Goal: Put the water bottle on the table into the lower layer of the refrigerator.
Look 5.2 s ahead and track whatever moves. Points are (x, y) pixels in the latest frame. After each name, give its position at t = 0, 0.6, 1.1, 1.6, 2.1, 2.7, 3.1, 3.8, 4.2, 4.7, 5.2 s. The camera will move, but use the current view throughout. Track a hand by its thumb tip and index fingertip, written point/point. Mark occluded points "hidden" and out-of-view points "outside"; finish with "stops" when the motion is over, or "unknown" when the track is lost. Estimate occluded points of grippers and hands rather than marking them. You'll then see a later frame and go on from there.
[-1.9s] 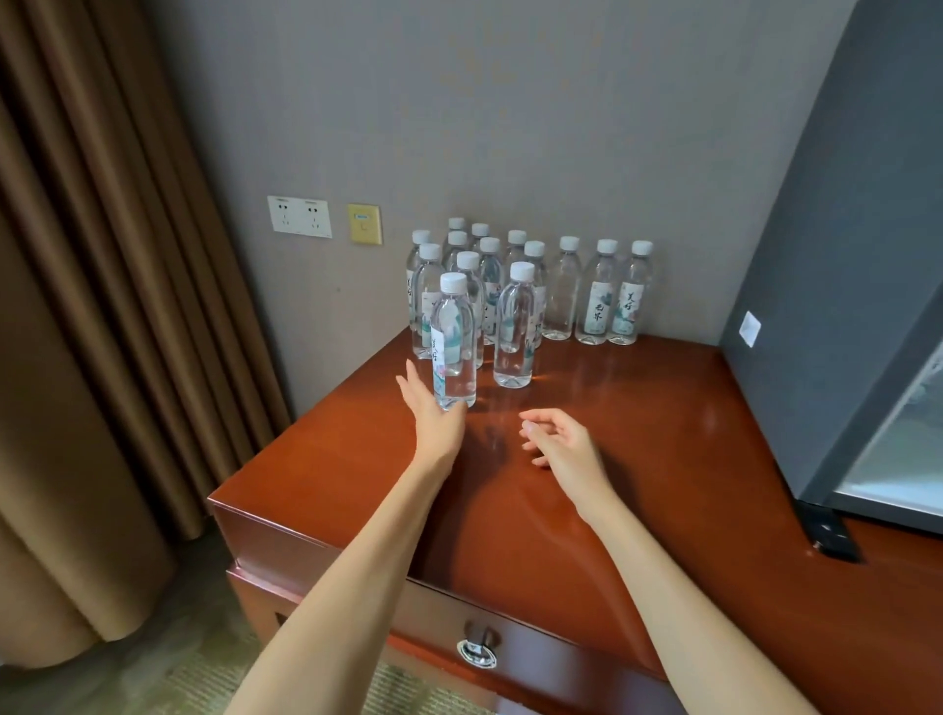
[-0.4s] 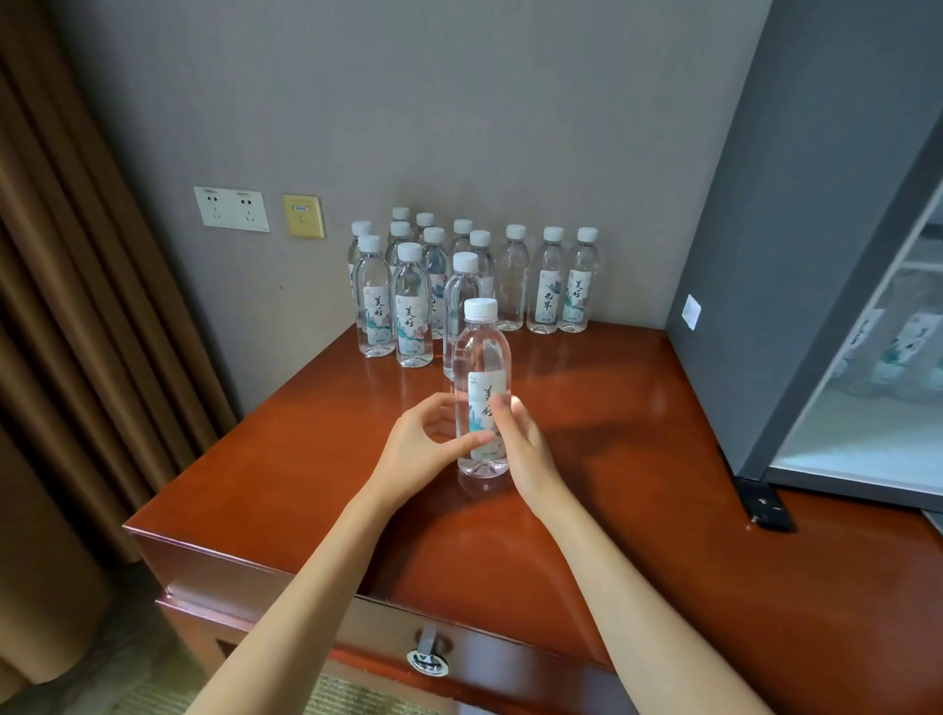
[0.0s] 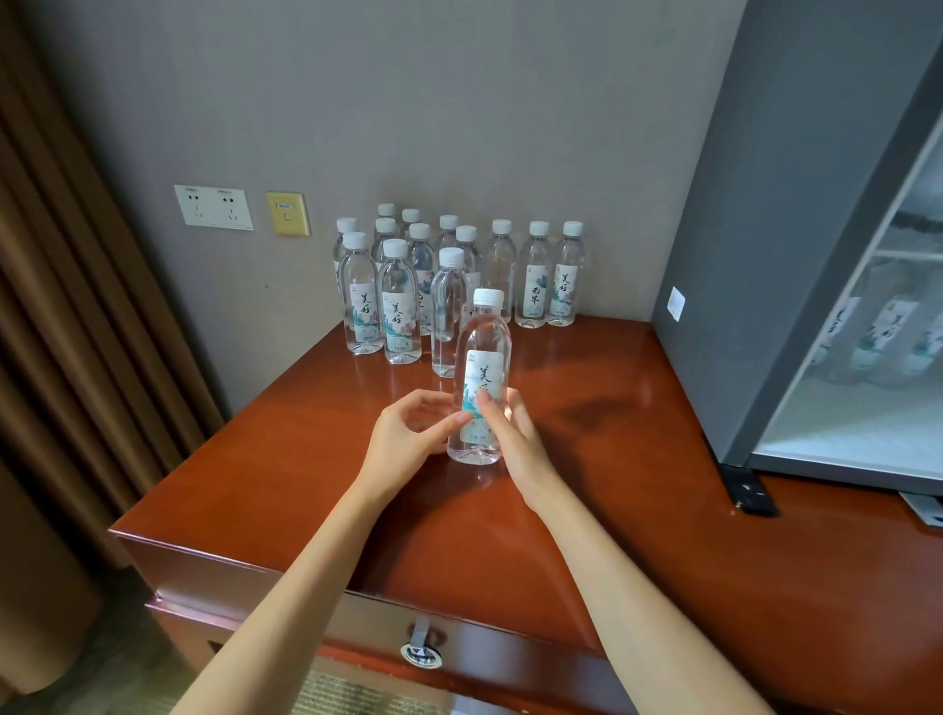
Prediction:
clear water bottle with white cap: (480, 380) (474, 386) (534, 395) (830, 460) outside outside outside outside outside outside outside
left hand: (469, 412)/(459, 401) (470, 413)/(459, 405) (537, 437)/(522, 412) (811, 512)/(785, 448) (904, 513)/(929, 479) (861, 483)/(880, 458) stops
right hand: (476, 397)/(475, 397) (476, 397)/(475, 399) (539, 414)/(540, 409) (812, 465)/(784, 452) outside outside outside outside outside (934, 363)/outside (932, 362)/outside

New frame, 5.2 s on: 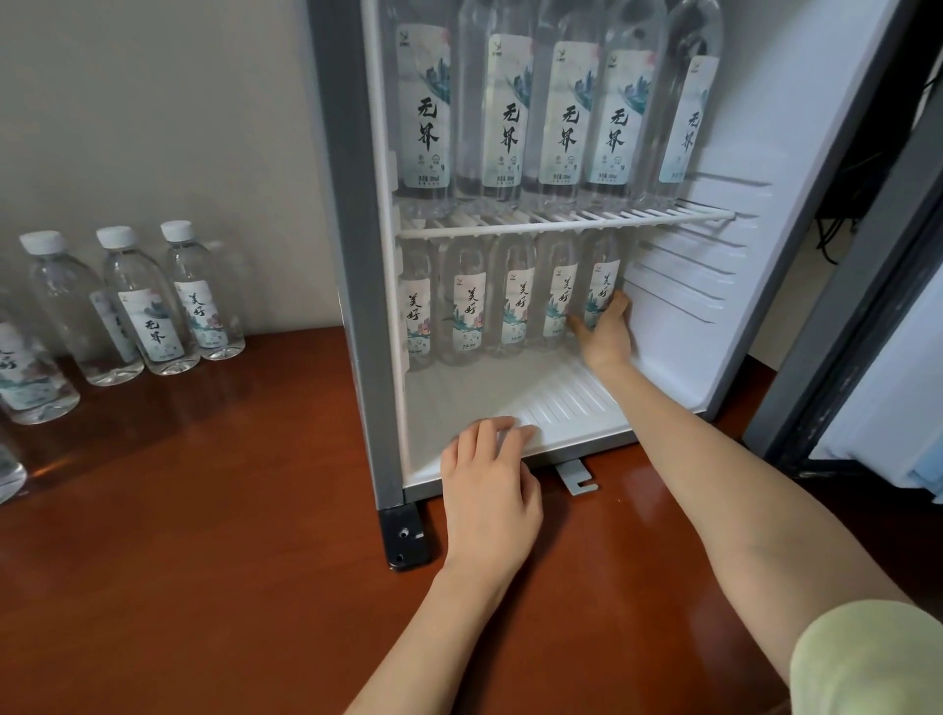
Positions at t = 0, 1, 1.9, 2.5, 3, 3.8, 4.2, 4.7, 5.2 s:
clear water bottle with white cap: outside outside outside outside outside (12, 404) (14, 418) (38, 480) (140, 534)
left hand: (517, 477)/(527, 439) (470, 538)/(491, 494) outside outside outside (4, 458)/(20, 435) (4, 470)/outside (21, 542)/(2, 483) (114, 638)/(82, 547)
right hand: (570, 316)/(606, 299) (582, 427)/(594, 402) (16, 632)/(1, 619) outside outside/(28, 391) (37, 404)/(28, 400) (17, 436)/(24, 426) (44, 497)/(46, 487) (104, 586)/(143, 542)

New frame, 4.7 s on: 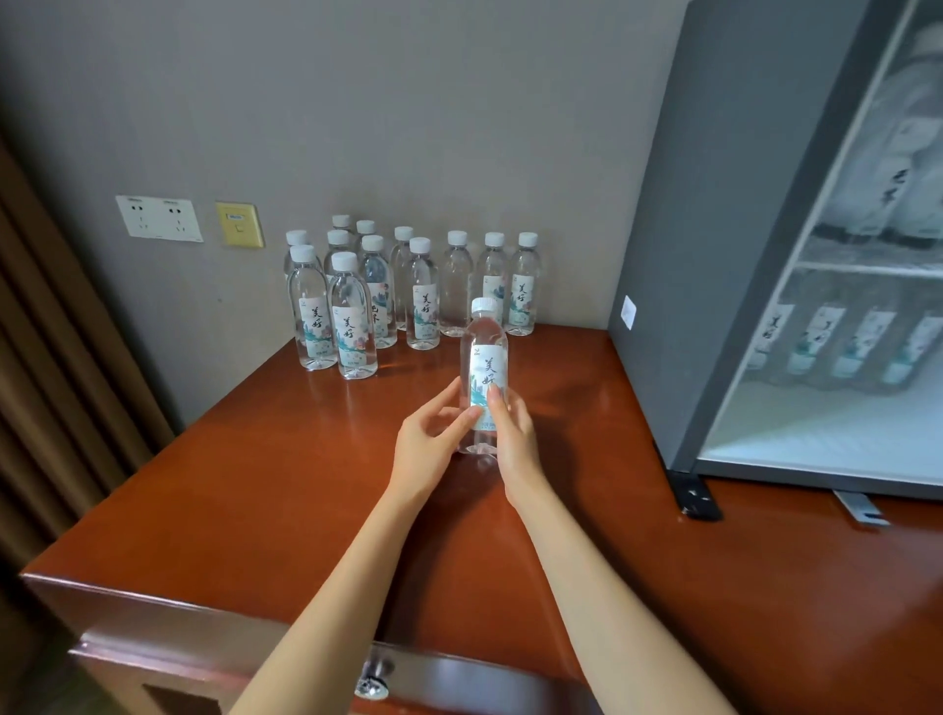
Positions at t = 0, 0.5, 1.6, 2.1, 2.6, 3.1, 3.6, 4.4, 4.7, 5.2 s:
clear water bottle with white cap: (483, 377) (564, 425) (898, 430) (794, 382) (788, 382) (766, 344) (745, 336) (748, 335) (760, 340) (760, 340)
left hand: (478, 409)/(462, 374) (548, 473)/(531, 418) (726, 455)/(670, 410) (711, 450)/(673, 410) (711, 452)/(673, 411) (709, 451)/(672, 408) (710, 449)/(673, 407) (705, 452)/(668, 409) (699, 469)/(675, 427) (681, 511)/(687, 482)
right hand: (488, 388)/(486, 383) (544, 443)/(550, 429) (842, 440)/(857, 445) (755, 411)/(781, 391) (742, 420)/(779, 404) (723, 375)/(753, 376) (712, 359)/(738, 351) (709, 367)/(775, 349) (732, 388)/(759, 367) (723, 477)/(715, 481)

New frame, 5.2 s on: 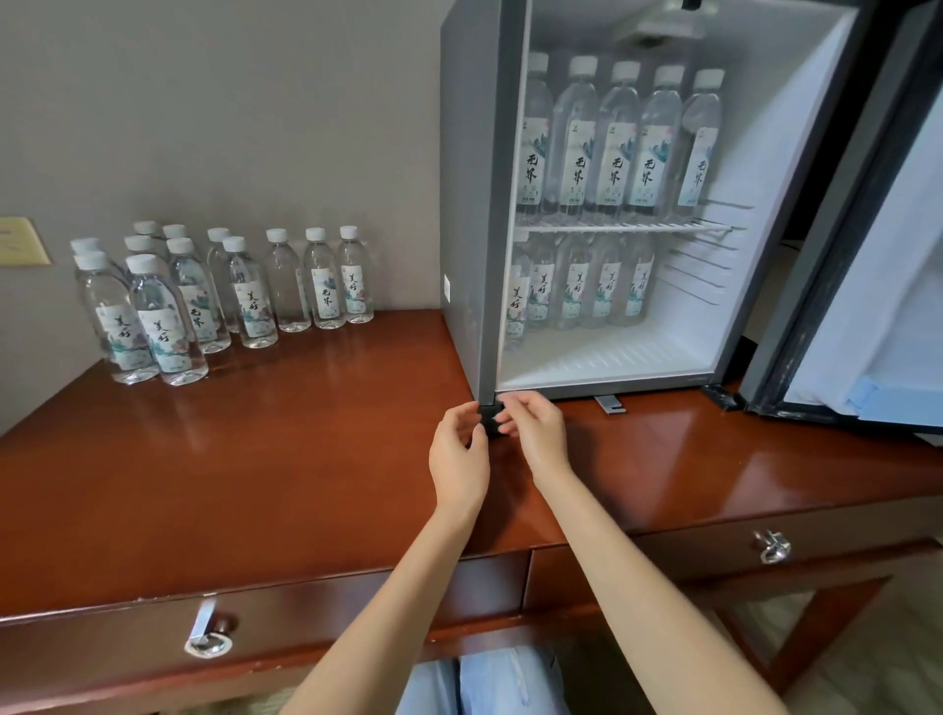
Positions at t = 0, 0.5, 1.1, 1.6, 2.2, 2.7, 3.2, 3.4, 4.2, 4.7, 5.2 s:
clear water bottle with white cap: (165, 321) (165, 321) (165, 321) (165, 321) (174, 320) (194, 330) (212, 361) (227, 375) (373, 392) (535, 379) (586, 347)
left hand: (475, 430)/(479, 406) (409, 448)/(414, 414) (164, 444)/(160, 413) (159, 389)/(136, 356) (174, 348)/(154, 334) (189, 344)/(185, 346) (208, 375)/(210, 379) (224, 391)/(224, 393) (369, 421)/(369, 413) (518, 409)/(531, 398) (521, 401)/(536, 368)
right hand: (507, 399)/(500, 402) (431, 428)/(425, 433) (214, 430)/(208, 435) (178, 365)/(201, 342) (171, 340)/(179, 327) (201, 329)/(202, 334) (212, 351)/(212, 383) (232, 369)/(227, 397) (380, 391)/(376, 409) (540, 380)/(526, 388) (592, 357)/(586, 366)

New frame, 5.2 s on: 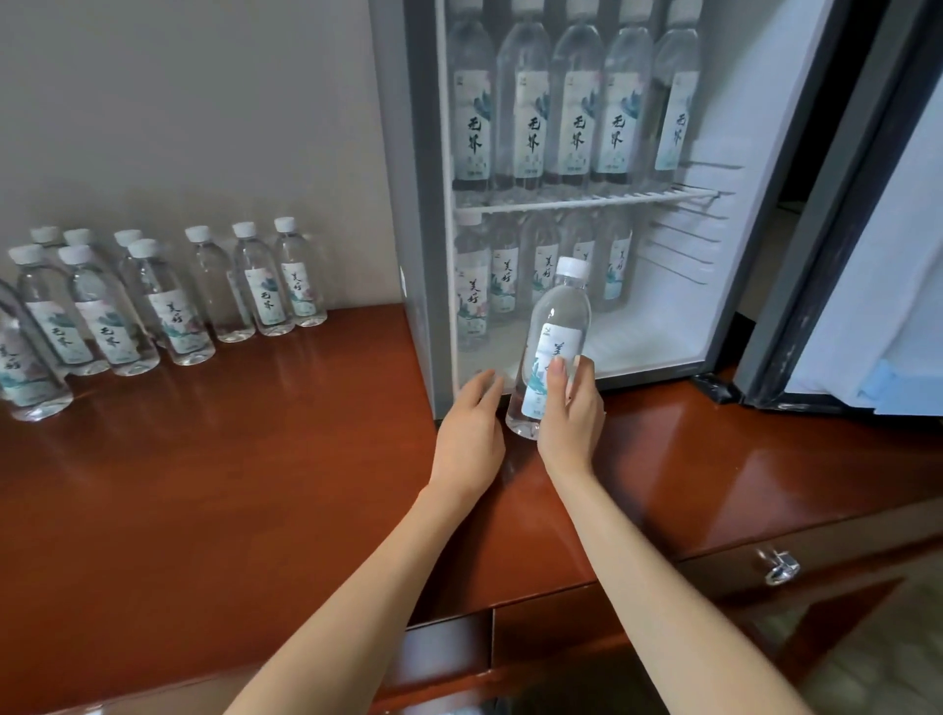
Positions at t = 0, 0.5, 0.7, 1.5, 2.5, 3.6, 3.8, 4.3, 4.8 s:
clear water bottle with white cap: (551, 349) (576, 317) (548, 308) (527, 291) (511, 278) (500, 288) stops
left hand: (484, 412)/(500, 372) (486, 422)/(503, 383) (487, 422)/(503, 382) (489, 424)/(503, 382) (487, 425)/(503, 381) (234, 487)/(241, 445) (27, 546)/(34, 496) outside outside
right hand: (559, 361)/(556, 367) (570, 335)/(585, 328) (544, 335)/(571, 322) (515, 334)/(538, 318) (501, 311)/(525, 301) (337, 428)/(326, 435) (181, 456)/(173, 462) (36, 439)/(38, 432) (19, 384)/(35, 366)

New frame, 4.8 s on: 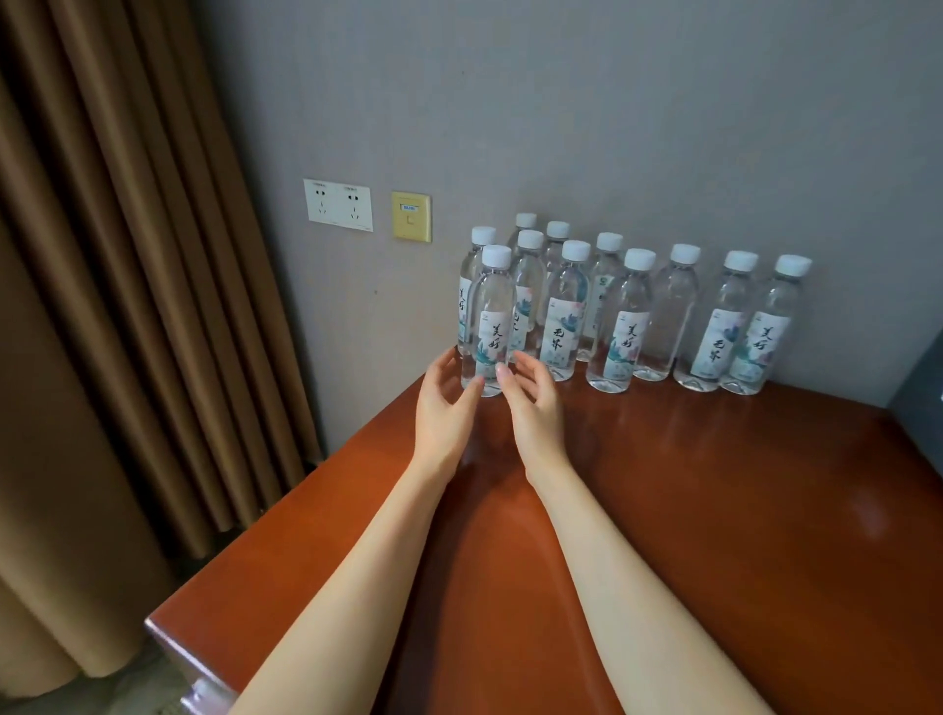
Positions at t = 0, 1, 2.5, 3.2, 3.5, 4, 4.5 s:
clear water bottle with white cap: (491, 321) (502, 330) (584, 507) outside outside outside outside
left hand: (481, 371)/(455, 345) (499, 332)/(488, 337) (539, 532)/(575, 564) outside outside outside outside
right hand: (497, 367)/(508, 351) (512, 325)/(496, 319) (610, 508)/(578, 527) outside outside outside outside

